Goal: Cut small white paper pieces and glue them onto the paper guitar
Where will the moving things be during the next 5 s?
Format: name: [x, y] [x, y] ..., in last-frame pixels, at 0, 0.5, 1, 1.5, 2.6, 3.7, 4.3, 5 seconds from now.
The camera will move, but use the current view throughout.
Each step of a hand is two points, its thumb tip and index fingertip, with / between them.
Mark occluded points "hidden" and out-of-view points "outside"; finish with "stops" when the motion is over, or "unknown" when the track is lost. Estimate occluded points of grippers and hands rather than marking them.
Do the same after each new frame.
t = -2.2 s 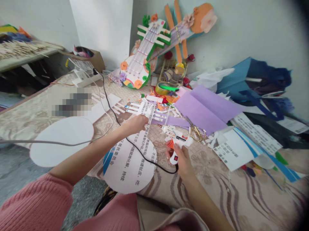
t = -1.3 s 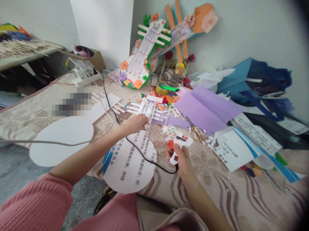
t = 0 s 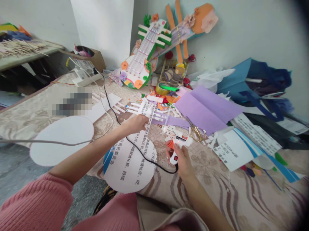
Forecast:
white and orange glue gun: [178, 144] [178, 144] [177, 144] [176, 144] [172, 155] [170, 147] stops
left hand: [143, 128]/[145, 127] [144, 129]/[148, 122] [140, 129]/[143, 129] [146, 166]/[149, 161] [140, 128]/[142, 124] [143, 128]/[145, 127] stops
right hand: [174, 144]/[166, 146] [173, 144]/[166, 146] [173, 143]/[166, 146] [176, 144]/[168, 147] [169, 158]/[162, 157] [169, 150]/[161, 148] [168, 150]/[161, 150] [168, 149]/[161, 153]

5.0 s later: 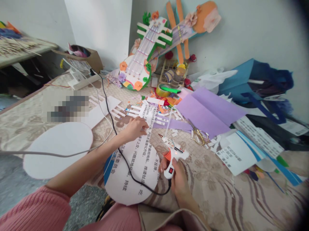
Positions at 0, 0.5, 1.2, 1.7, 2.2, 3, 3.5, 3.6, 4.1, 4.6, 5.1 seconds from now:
white and orange glue gun: [174, 155] [174, 154] [174, 154] [174, 154] [174, 154] [174, 154] [174, 154] [174, 154] [174, 154] [175, 156] [171, 146]
left hand: [145, 133]/[147, 130] [145, 132]/[147, 130] [145, 133]/[147, 131] [145, 132]/[146, 131] [145, 132]/[147, 131] [144, 132]/[147, 131] [144, 132]/[147, 131] [144, 132]/[147, 131] [145, 132]/[147, 126] [130, 129]/[132, 129] [128, 129]/[129, 132]
right hand: [172, 157]/[165, 161] [173, 157]/[165, 155] [173, 157]/[165, 154] [173, 157]/[165, 154] [173, 158]/[165, 155] [172, 157]/[165, 156] [172, 158]/[164, 156] [172, 158]/[164, 156] [172, 158]/[164, 157] [174, 159]/[165, 158] [169, 152]/[159, 148]

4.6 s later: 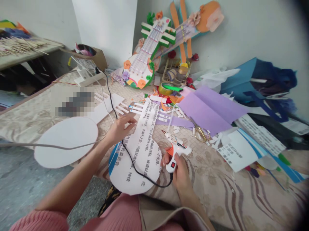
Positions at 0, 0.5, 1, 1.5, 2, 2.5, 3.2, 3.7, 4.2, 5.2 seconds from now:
white and orange glue gun: [177, 150] [174, 139] [183, 145] [181, 139] [192, 132] [194, 131] [202, 130] [231, 126] [282, 97] [206, 99]
left hand: [134, 124]/[136, 124] [132, 124]/[133, 127] [130, 124]/[133, 131] [130, 125]/[131, 134] [133, 136]/[133, 143] [141, 154]/[140, 149] [142, 153]/[144, 151] [149, 134]/[149, 135] [166, 123]/[175, 118] unknown
right hand: [175, 153]/[167, 152] [171, 144]/[162, 142] [181, 149]/[169, 144] [182, 144]/[171, 139] [192, 136]/[184, 133] [194, 135]/[185, 130] [203, 135]/[192, 129] [229, 129]/[218, 124] [251, 107]/[255, 103] [193, 104]/[191, 108]

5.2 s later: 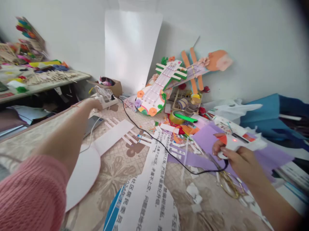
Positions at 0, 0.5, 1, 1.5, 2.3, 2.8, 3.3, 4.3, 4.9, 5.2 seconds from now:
white and orange glue gun: [237, 142] [220, 139] [223, 145] [232, 152] [268, 160] [248, 147] [282, 142] outside [231, 155] [235, 159]
white power strip: [109, 105] [111, 104] [121, 110] [123, 111] hidden hidden [114, 109] stops
small white paper piece: hidden hidden hidden hidden hidden hidden hidden [196, 190] [196, 190] [197, 183]
right hand: [219, 147]/[217, 149] [207, 145]/[207, 150] [208, 153]/[208, 158] [215, 159]/[213, 157] [241, 161]/[240, 158] [227, 148]/[223, 144] [253, 147]/[250, 139] outside [222, 171]/[217, 166] [226, 175]/[217, 167]

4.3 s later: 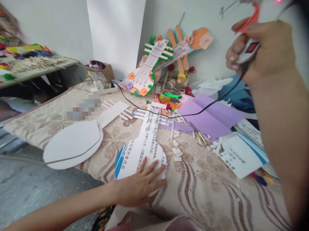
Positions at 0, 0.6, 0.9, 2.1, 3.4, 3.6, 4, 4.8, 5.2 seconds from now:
white and orange glue gun: [263, 12] [193, 108] [198, 113] [179, 126] stops
small white paper piece: [175, 142] [175, 142] [177, 139] [155, 121] stops
left hand: [145, 199]/[166, 184] [169, 145]/[174, 144] [174, 144]/[177, 144] [155, 126]/[153, 121] stops
right hand: [240, 38]/[233, 32] [187, 119]/[186, 119] [191, 123]/[187, 121] [177, 132]/[172, 133] [175, 132]/[178, 143] stops

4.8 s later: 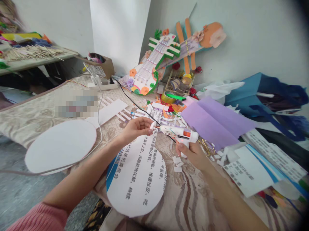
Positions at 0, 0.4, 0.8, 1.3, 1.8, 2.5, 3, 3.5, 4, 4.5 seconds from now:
right hand: [178, 143]/[179, 154] [179, 141]/[180, 154] [179, 140]/[176, 146] [178, 141]/[173, 143] [178, 141]/[172, 142] [176, 140]/[171, 142] [179, 141]/[172, 143] [179, 143]/[173, 142] [179, 144]/[173, 145] [179, 144]/[172, 146]

